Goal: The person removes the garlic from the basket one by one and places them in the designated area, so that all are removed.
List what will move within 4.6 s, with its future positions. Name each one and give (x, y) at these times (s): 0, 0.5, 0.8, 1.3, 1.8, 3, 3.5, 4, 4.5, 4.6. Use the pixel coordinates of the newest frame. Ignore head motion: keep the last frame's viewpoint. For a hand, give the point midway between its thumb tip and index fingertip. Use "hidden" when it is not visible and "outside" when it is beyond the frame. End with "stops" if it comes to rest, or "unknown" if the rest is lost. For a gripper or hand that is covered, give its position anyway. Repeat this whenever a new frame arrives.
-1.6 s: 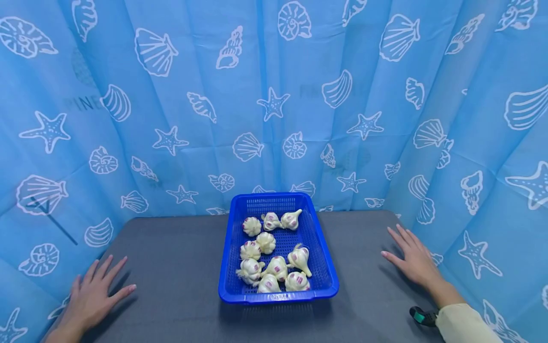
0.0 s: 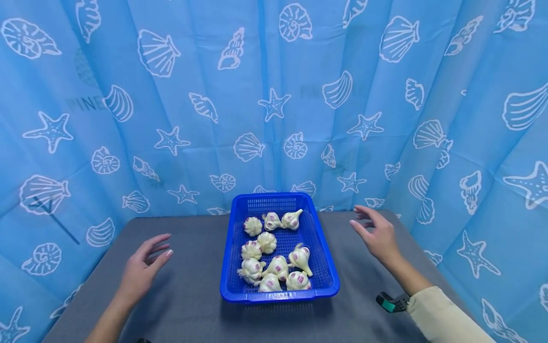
white garlic bulb: (267, 243) (267, 243) (267, 243) (267, 243) (267, 243) (267, 243) (266, 243) (266, 242) (274, 236) (275, 235)
left hand: (175, 242) (198, 245) (215, 249) (230, 253) (235, 249) (240, 251) stops
right hand: (359, 215) (346, 211) (334, 209) (314, 206) (297, 212) (271, 230) (268, 239) (268, 239) (274, 234) (275, 233)

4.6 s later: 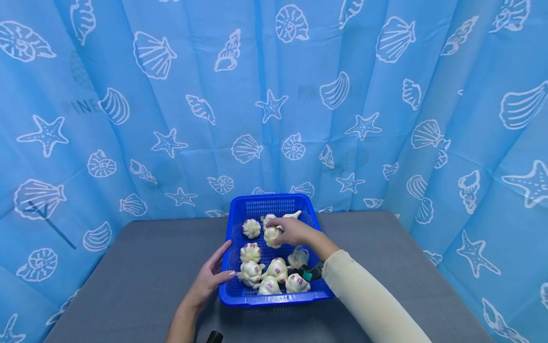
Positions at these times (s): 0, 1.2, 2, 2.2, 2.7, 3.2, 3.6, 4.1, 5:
white garlic bulb: (274, 236) (298, 215) (319, 209) (324, 211) (333, 220) (340, 225) (337, 225) stops
right hand: (274, 235) (301, 214) (323, 207) (328, 209) (338, 218) (344, 223) (342, 222) (340, 221) (347, 226)

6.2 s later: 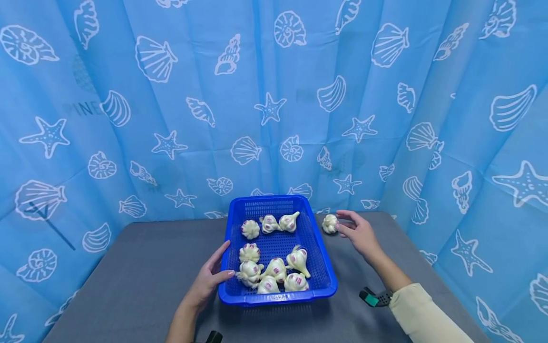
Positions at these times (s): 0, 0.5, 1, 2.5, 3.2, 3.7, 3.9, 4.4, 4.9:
white garlic bulb with long stem: (297, 259) (297, 259) (297, 259) (292, 259) (285, 247) (287, 238) (289, 232) (298, 222) (306, 214)
right hand: (340, 218) (324, 212) (304, 217) (285, 260) (281, 245) (284, 233) (287, 229) (296, 218) (307, 211)

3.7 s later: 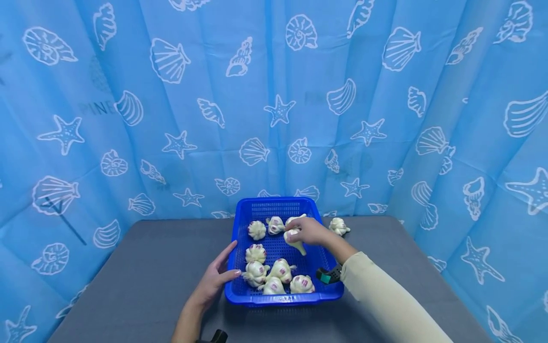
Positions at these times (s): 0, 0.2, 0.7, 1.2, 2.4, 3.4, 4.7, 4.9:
white garlic bulb with long stem: (294, 239) (296, 233) (305, 224) (314, 216) (344, 221) (359, 233) (365, 231) (365, 230)
right hand: (291, 235) (294, 231) (303, 219) (315, 213) (348, 219) (365, 233) (373, 232) (375, 232)

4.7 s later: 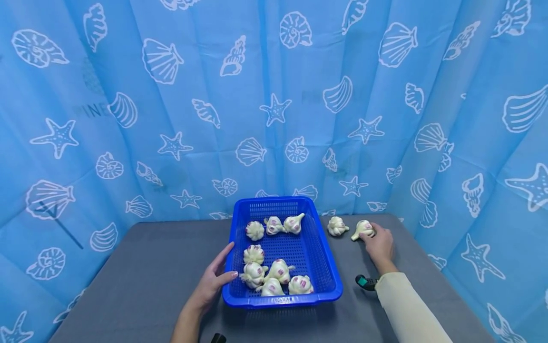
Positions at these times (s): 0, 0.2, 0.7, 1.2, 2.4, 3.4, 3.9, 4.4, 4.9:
right hand: (372, 230) (374, 230) (374, 230) (371, 229) (359, 207) (326, 189) (310, 193) (297, 205) (290, 218)

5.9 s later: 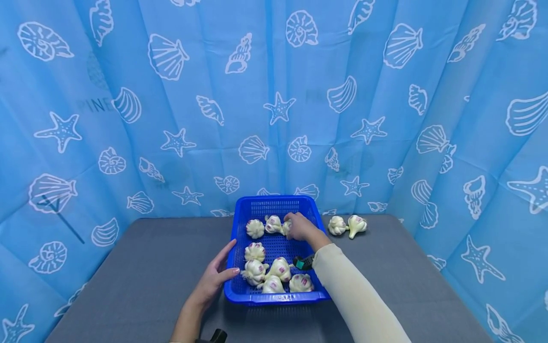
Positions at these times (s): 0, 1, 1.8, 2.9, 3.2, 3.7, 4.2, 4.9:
white garlic bulb: (289, 228) (287, 229) (288, 225) (315, 219) (327, 217) (344, 222) (361, 232) (372, 235)
right hand: (291, 229) (290, 227) (292, 224) (320, 218) (333, 216) (351, 221) (368, 231) (379, 233)

